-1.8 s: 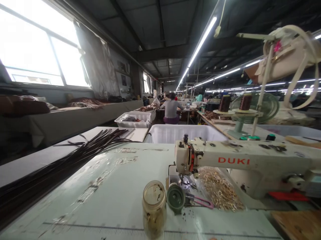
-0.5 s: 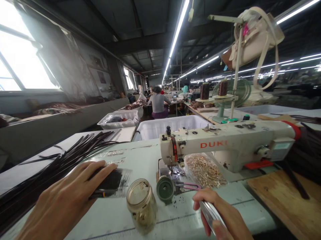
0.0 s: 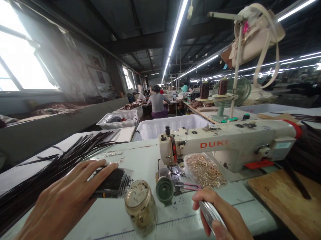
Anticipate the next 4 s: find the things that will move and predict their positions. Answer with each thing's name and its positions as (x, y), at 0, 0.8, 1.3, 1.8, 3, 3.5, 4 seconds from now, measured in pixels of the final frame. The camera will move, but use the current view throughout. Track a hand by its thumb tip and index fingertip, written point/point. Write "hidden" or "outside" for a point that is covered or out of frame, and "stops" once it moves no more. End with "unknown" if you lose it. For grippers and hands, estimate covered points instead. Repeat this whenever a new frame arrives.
clear jar of dark tea leaves: (111, 183) (113, 184) (113, 185) (113, 183) outside outside outside
silver metal lid: (213, 217) (182, 211) (146, 202) (146, 202) (151, 227) outside outside
left hand: (89, 183)/(115, 166) (91, 183)/(115, 166) (91, 187)/(114, 167) (94, 185)/(113, 166) outside unknown
right hand: (212, 220)/(197, 204) (175, 221)/(166, 204) (134, 213)/(134, 200) (135, 210)/(133, 201) (146, 214)/(147, 220) outside outside

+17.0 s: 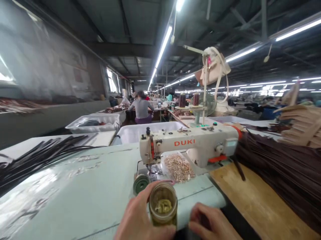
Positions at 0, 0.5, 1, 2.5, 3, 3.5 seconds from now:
clear glass tea bottle: (163, 206) (132, 203) (105, 200) (102, 212) (99, 216) (98, 216)
green bottle lid: (141, 184) (133, 182) (126, 181) (70, 208) (76, 202) (86, 196)

